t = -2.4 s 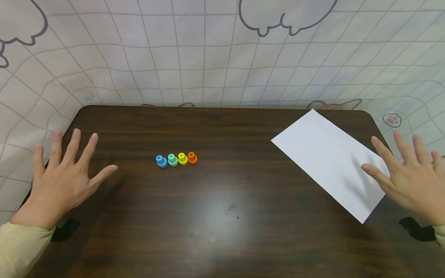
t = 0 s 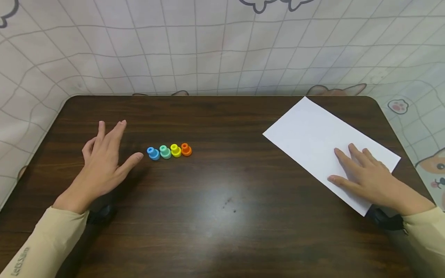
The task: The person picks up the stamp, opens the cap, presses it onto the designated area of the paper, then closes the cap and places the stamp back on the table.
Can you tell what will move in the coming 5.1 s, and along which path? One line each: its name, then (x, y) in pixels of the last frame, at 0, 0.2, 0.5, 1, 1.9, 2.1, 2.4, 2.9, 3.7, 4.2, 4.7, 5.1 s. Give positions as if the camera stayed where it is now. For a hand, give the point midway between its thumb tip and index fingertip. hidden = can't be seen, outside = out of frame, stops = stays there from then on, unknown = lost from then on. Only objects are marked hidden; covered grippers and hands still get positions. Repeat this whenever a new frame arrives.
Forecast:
white sheet of paper: (330, 151) (325, 153) (317, 155) (304, 157) (291, 161) (288, 163) (285, 164) (279, 167) (272, 176) (263, 184) (254, 192) (252, 193)
blue stamp: (152, 152) (152, 152) (152, 152) (152, 152) (152, 152) (152, 152) (153, 151) (153, 152) (145, 151) (144, 151) (142, 151) (148, 152)
left hand: (138, 139) (137, 140) (137, 141) (141, 143) (151, 147) (152, 146) (156, 147) (156, 152) (150, 151) (148, 150) (145, 151) (151, 152)
right hand: (328, 163) (326, 164) (320, 166) (309, 168) (299, 174) (296, 175) unknown

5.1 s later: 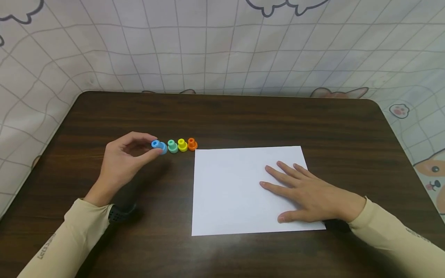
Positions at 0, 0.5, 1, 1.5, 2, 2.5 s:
blue stamp: (158, 145) (165, 143) (170, 143) (176, 141) (196, 136) (234, 138)
blue stamp cap: (163, 149) (170, 147) (175, 147) (182, 145) (202, 140) (241, 143)
left hand: (160, 146) (167, 144) (171, 144) (177, 142) (197, 136) (232, 136)

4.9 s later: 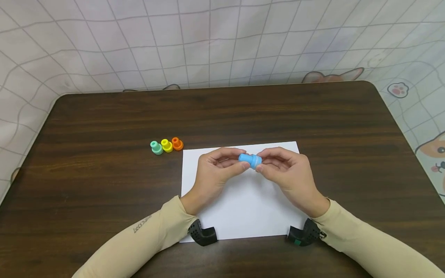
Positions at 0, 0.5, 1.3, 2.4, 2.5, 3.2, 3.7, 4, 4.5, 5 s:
blue stamp: (248, 160) (249, 161) (248, 160) (247, 159) (246, 159) (245, 157) (244, 147) (243, 143) (247, 142) (260, 145)
blue stamp cap: (257, 162) (258, 163) (257, 161) (258, 161) (259, 161) (260, 159) (285, 148) (295, 152) (303, 156) (306, 154)
left hand: (245, 159) (246, 160) (246, 160) (245, 158) (244, 158) (242, 155) (240, 146) (240, 142) (245, 141) (258, 144)
right hand: (254, 163) (255, 165) (256, 164) (255, 164) (255, 164) (258, 161) (280, 150) (290, 154) (298, 158) (302, 156)

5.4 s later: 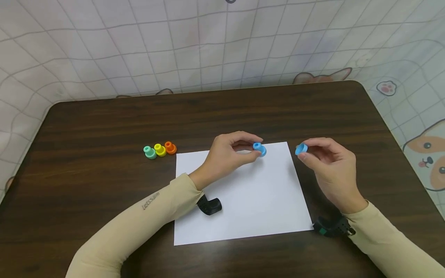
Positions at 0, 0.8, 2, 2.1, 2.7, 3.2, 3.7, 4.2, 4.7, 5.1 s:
blue stamp: (259, 149) (269, 154) (268, 158) (268, 158) (267, 158) (267, 158) (267, 159) (267, 158) (269, 159) (266, 154)
left hand: (259, 148) (268, 153) (268, 157) (268, 157) (267, 158) (266, 159) (267, 158) (267, 159) (269, 159) (266, 154)

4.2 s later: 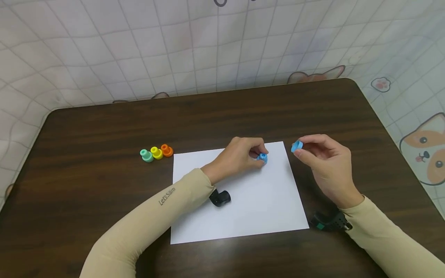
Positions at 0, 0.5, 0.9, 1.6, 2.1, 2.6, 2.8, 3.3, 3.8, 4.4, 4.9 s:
blue stamp: (263, 158) (265, 158) (262, 153) (243, 144) (230, 147) (230, 152) (232, 152) (228, 154) (225, 157) stops
blue stamp cap: (297, 146) (297, 145) (297, 146) (293, 147) (286, 147) (270, 150) (263, 151) (245, 152) (238, 153) (236, 159) (234, 160)
left hand: (263, 158) (264, 158) (261, 153) (242, 145) (230, 148) (229, 152) (229, 152) (224, 153) (220, 155) stops
right hand: (294, 148) (293, 148) (293, 147) (289, 149) (283, 149) (267, 152) (260, 152) (244, 153) (237, 156) (236, 162) (233, 163)

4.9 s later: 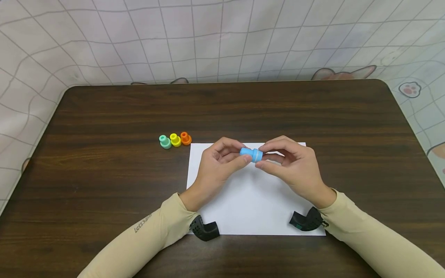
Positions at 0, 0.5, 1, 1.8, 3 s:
blue stamp: (249, 154) (249, 154) (249, 155) (252, 158) (273, 145)
blue stamp cap: (258, 156) (258, 156) (258, 156) (260, 160) (279, 148)
right hand: (257, 159) (258, 160) (257, 160) (253, 162) (269, 149)

